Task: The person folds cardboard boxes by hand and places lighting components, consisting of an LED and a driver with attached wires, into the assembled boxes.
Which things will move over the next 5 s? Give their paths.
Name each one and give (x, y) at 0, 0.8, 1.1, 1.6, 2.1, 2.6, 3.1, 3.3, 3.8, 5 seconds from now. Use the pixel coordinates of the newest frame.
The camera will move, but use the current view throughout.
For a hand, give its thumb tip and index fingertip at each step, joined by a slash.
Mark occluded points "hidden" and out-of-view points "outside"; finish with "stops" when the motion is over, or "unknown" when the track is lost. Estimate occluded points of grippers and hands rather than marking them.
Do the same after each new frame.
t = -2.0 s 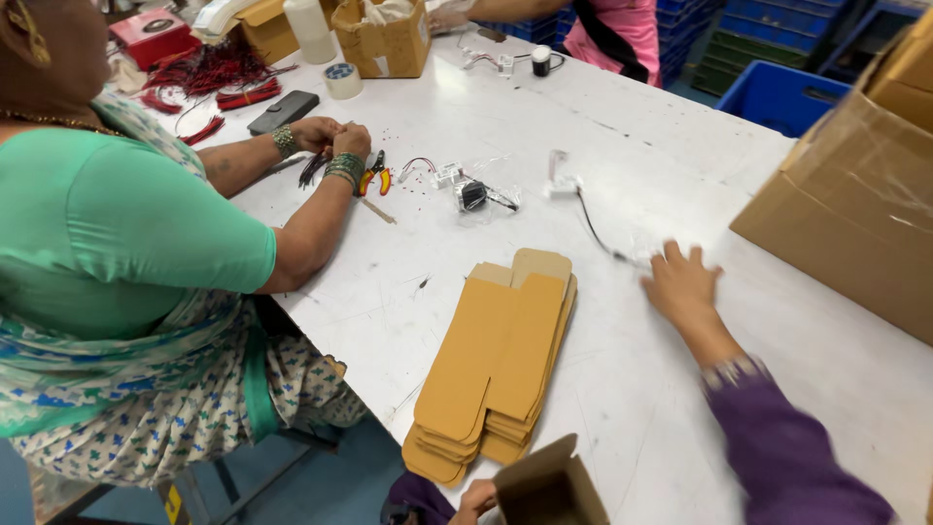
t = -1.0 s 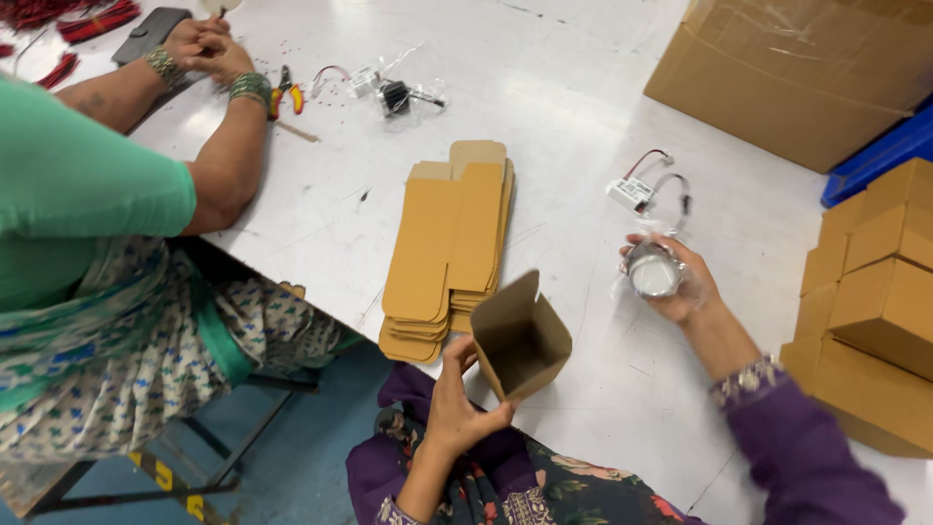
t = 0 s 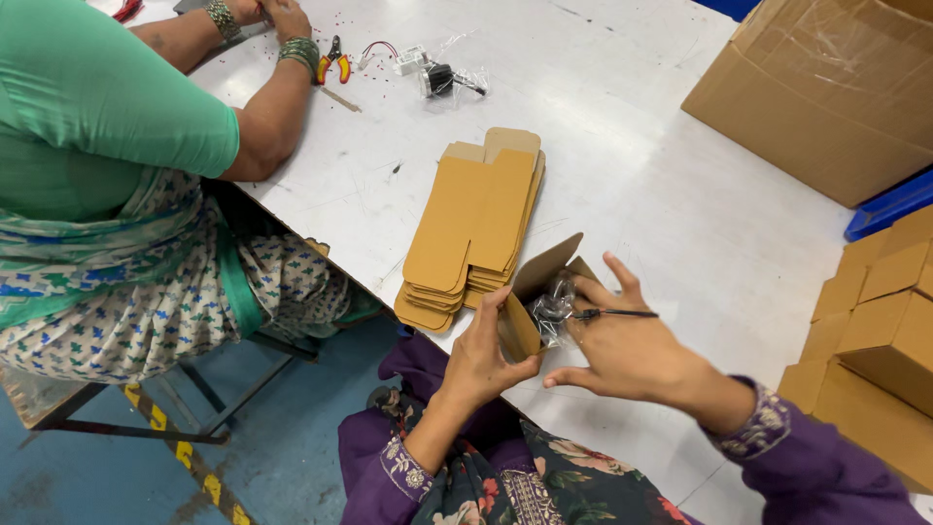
small brown cardboard box: (542, 303) (535, 294) (541, 296) (538, 295) (521, 304) (521, 302) (532, 301) (536, 301) (526, 301) (534, 319)
bagged LED with wired driver: (554, 309) (555, 323) (560, 338) (637, 289) (544, 295) (529, 315) (532, 314) (536, 314) (536, 313) hidden
left hand: (540, 357)/(505, 284) (524, 352)/(494, 283) (529, 350)/(496, 281) (528, 352)/(497, 284) (521, 353)/(488, 285) (520, 355)/(488, 287) (519, 357)/(489, 288) (520, 356)/(491, 286) (520, 352)/(488, 284) (524, 317)/(518, 294)
right hand: (553, 386)/(573, 321) (627, 422)/(605, 389) (579, 396)/(567, 371) (727, 274)/(689, 247) (550, 296)/(547, 275) (541, 321)/(530, 306) (589, 278)/(579, 259) (575, 248)/(566, 218) (559, 296)/(562, 280) (546, 313)/(536, 283)

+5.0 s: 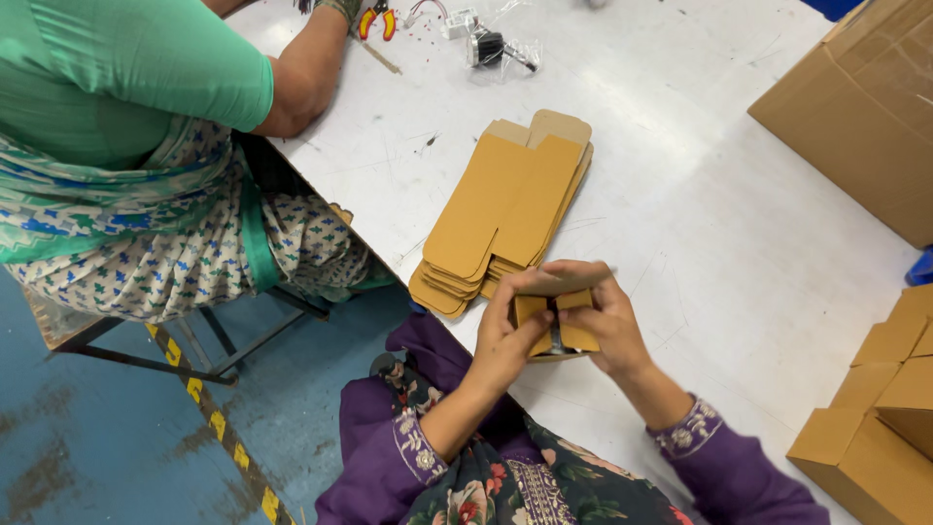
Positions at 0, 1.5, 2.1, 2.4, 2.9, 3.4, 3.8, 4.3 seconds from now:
small brown cardboard box: (555, 321) (552, 327) (535, 328) (532, 331) (534, 331) (540, 333) (552, 328) (549, 315)
left hand: (545, 317)/(543, 293) (548, 361)/(536, 310) (555, 370)/(538, 298) (551, 370)/(535, 298) (551, 370)/(536, 303) (559, 369)/(531, 298) (550, 366)/(529, 301) (538, 351)/(501, 290)
right hand: (569, 315)/(563, 283) (573, 348)/(569, 331) (572, 342)/(560, 326) (573, 343)/(563, 328) (572, 350)/(562, 331) (557, 365)/(552, 343) (536, 369)/(521, 343) (545, 369)/(581, 297)

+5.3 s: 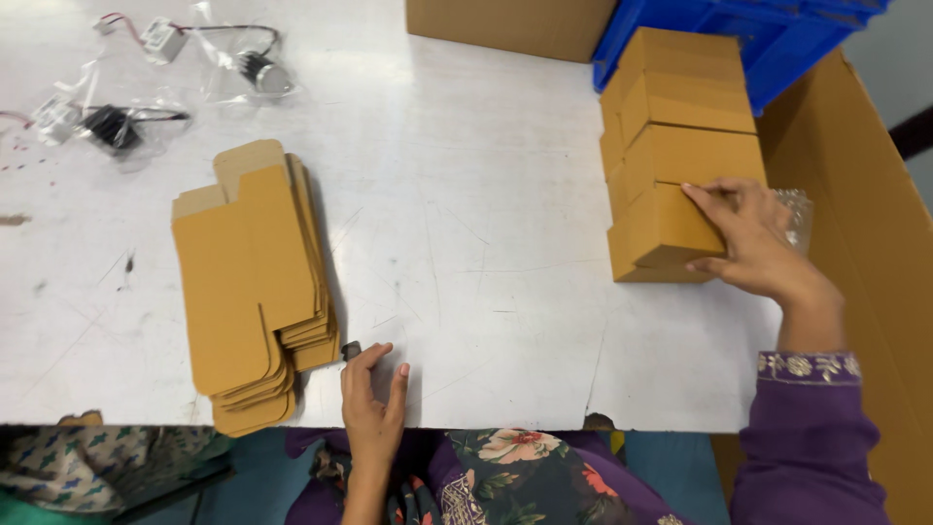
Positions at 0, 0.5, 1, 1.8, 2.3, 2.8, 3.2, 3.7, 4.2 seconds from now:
small brown cardboard box: (685, 226) (619, 318) stops
small brown cardboard box: (245, 265) (245, 265) (233, 279) (369, 274) (391, 348) (365, 353) (382, 344) (370, 335) (353, 376)
left hand: (404, 367)/(387, 351) (312, 393)/(305, 376) (221, 361)/(172, 349) (304, 408)/(260, 395) (346, 391)/(304, 367) (325, 385)/(332, 380) (341, 375)/(341, 380) (330, 444)/(256, 433) (386, 443)/(289, 392)
right hand: (681, 271)/(684, 188) (386, 361)/(365, 302) (306, 302)/(309, 263) (425, 242)/(414, 231) (422, 314)/(405, 305) (401, 355)/(373, 282) (399, 403)/(345, 317) (366, 402)/(363, 267) (357, 457)/(380, 300)

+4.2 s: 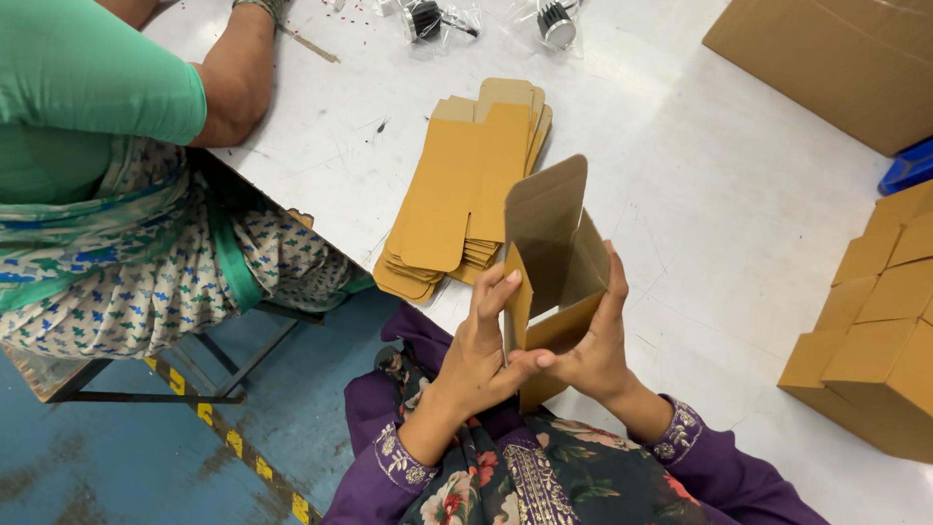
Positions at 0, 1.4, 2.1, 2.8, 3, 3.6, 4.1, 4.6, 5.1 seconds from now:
small brown cardboard box: (555, 292) (519, 352) (525, 364) (547, 367) (548, 372) (543, 379) (541, 385) (531, 385) (422, 295)
left hand: (551, 359)/(510, 272) (517, 381)/(503, 358) (524, 347)/(514, 304) (572, 372)/(518, 282) (575, 374)/(523, 287) (574, 370)/(520, 288) (543, 363)/(526, 324) (527, 370)/(515, 350) (325, 309)/(340, 282)
right hand: (515, 357)/(610, 245) (533, 364)/(569, 288) (548, 336)/(544, 313) (566, 319)/(556, 308) (571, 334)/(559, 324) (547, 399)/(525, 337) (540, 377)/(543, 342) (536, 376)/(545, 355) (599, 347)/(582, 250)

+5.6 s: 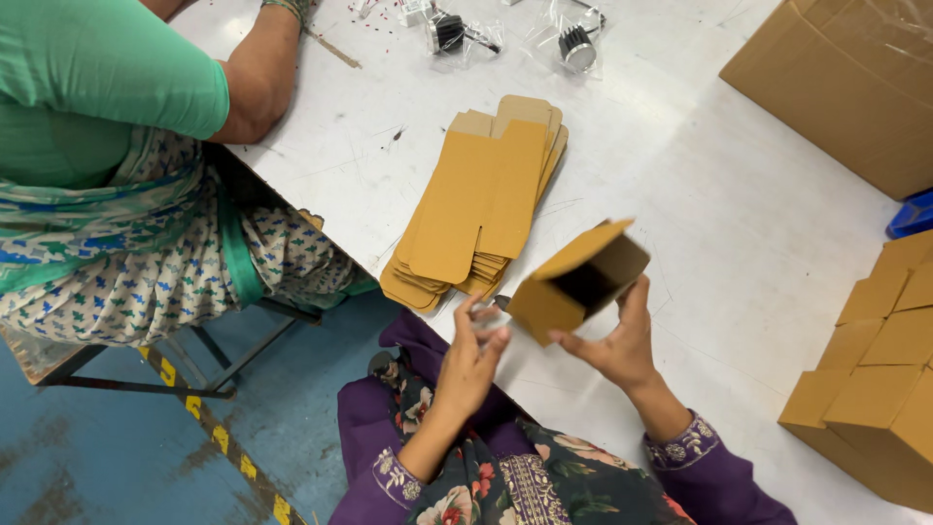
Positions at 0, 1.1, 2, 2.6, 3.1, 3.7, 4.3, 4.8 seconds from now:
small brown cardboard box: (579, 284) (564, 323) (565, 322) (562, 297) (569, 298) (555, 293) (549, 301) (565, 292)
bagged LED with wired driver: (576, 48) (586, 31) (602, 132) (719, 145) (671, 312) (582, 301) (592, 338) (589, 296)
left hand: (508, 327)/(477, 291) (559, 349)/(517, 287) (559, 350)/(516, 293) (562, 340)/(512, 279) (566, 343)/(519, 284) (555, 338)/(514, 288) (554, 345)/(518, 291) (554, 353)/(505, 284)
right hand: (553, 336)/(610, 265) (553, 89)/(578, 51) (623, 135)/(576, 121) (696, 162)/(698, 135) (707, 348)/(684, 287) (604, 298)/(588, 268) (574, 293)/(576, 289) (614, 350)/(643, 275)

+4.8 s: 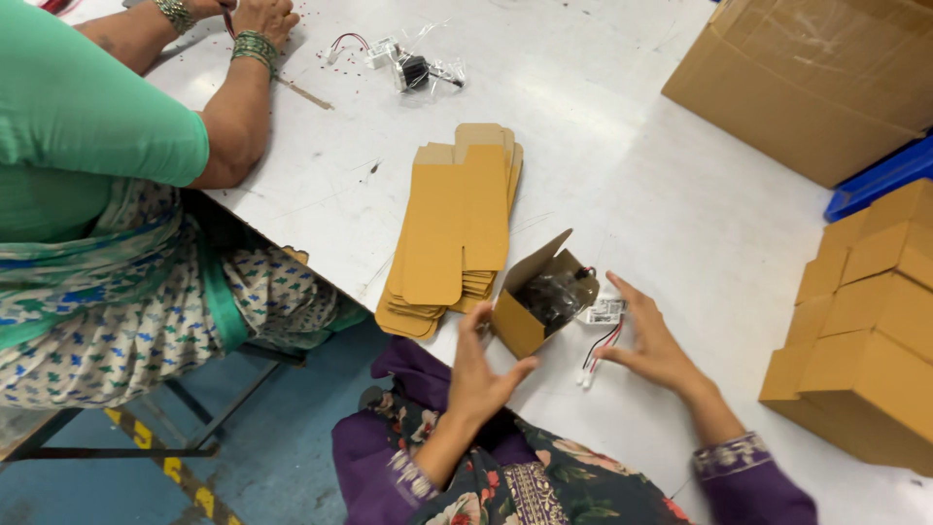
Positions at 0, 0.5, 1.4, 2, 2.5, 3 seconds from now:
small brown cardboard box: (542, 300) (556, 262) (562, 304) (540, 298) (544, 295) (546, 279)
bagged LED with wired driver: (566, 303) (637, 293) (662, 256) (566, 292) (555, 301) (550, 283)
left hand: (540, 359)/(486, 299) (596, 348)/(578, 280) (563, 319)/(568, 268) (515, 299)/(510, 259) (544, 295)/(561, 274) (560, 345)/(536, 311)
right hand: (596, 351)/(612, 278) (647, 298)/(651, 280) (658, 269)/(679, 229) (572, 296)/(592, 271) (562, 307)/(562, 291) (560, 332)/(564, 288)

